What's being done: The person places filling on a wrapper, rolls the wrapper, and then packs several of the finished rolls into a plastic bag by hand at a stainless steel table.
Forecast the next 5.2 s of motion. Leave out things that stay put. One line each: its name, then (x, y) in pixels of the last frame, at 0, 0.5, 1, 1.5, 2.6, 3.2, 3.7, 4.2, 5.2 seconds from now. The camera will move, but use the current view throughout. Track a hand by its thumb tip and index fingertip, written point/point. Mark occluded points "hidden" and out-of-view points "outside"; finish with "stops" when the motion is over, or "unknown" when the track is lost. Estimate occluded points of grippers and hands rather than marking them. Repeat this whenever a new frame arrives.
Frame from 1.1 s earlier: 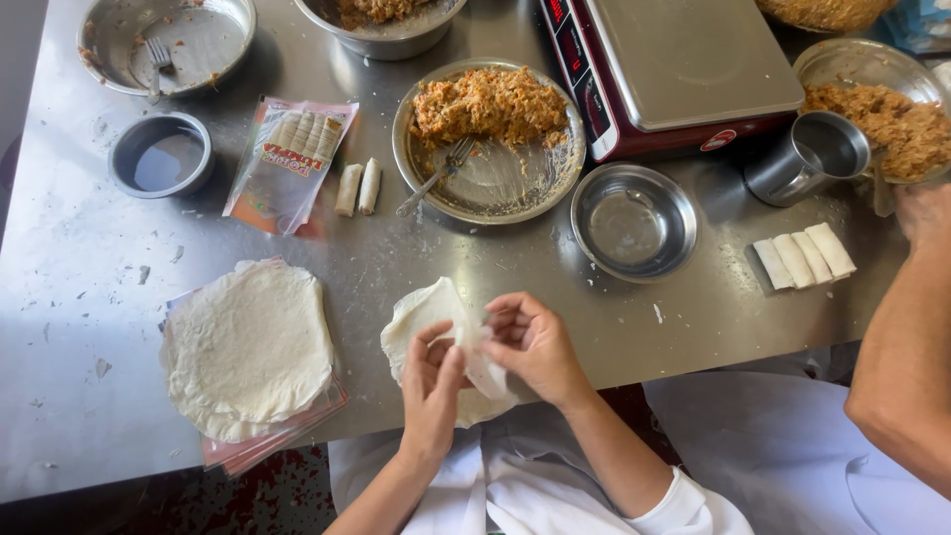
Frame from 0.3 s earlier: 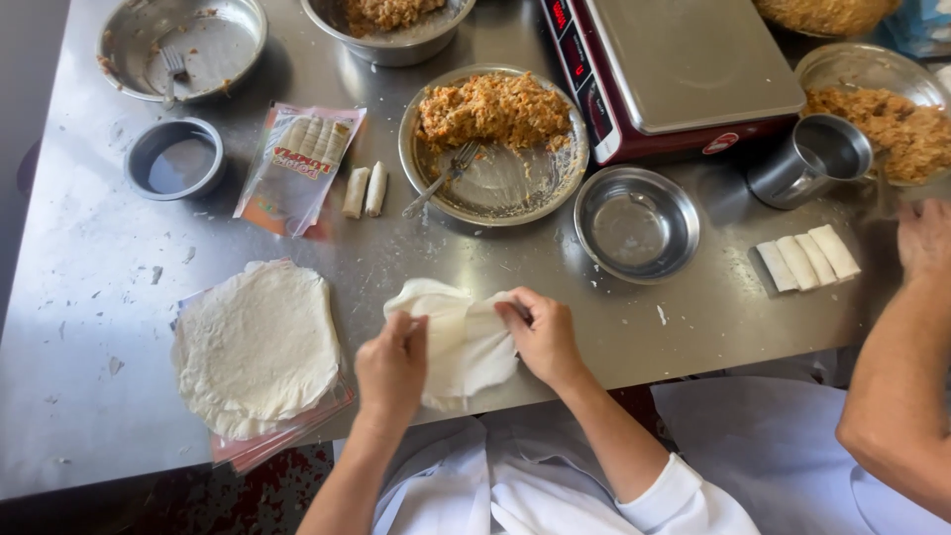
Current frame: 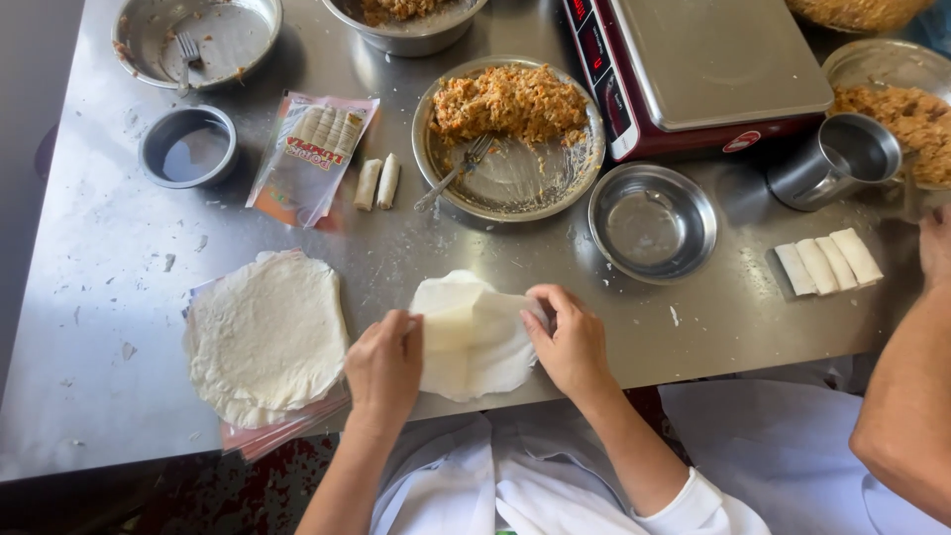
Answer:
thin white lumpia wrapper: (452, 330) (424, 329) (278, 336) (290, 336) (290, 321) stops
thin white lumpia wrapper: (490, 349) (485, 343) (470, 344) (446, 345) (452, 329) (488, 348) (487, 353) (495, 359) (481, 365)
left hand: (419, 322)/(413, 332) (381, 298)/(371, 315) (228, 325)/(163, 290) (261, 327)/(296, 281) (486, 352)/(487, 356) (490, 340)/(480, 338) (494, 335)/(492, 322) (504, 323)/(506, 323) (476, 338)/(475, 333)
right hand: (524, 312)/(527, 305) (490, 356)/(489, 319) (474, 399)/(467, 345) (517, 310)/(510, 307) (506, 345)/(505, 317) (530, 349)/(529, 312) (507, 338)/(492, 333) (506, 335)/(501, 320) (505, 345)/(492, 326)

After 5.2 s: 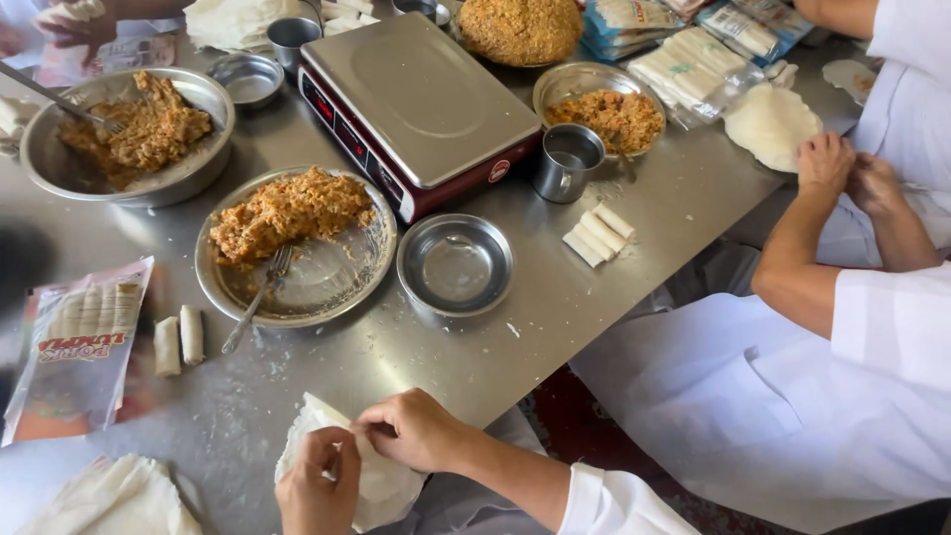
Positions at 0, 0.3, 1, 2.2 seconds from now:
left hand: (345, 445)/(341, 440) (341, 455)/(325, 451) (318, 449)/(323, 439) (361, 444)/(321, 487)
right hand: (370, 439)/(350, 427) (374, 451)/(335, 449) (367, 435)/(334, 414) (347, 411)/(348, 404)

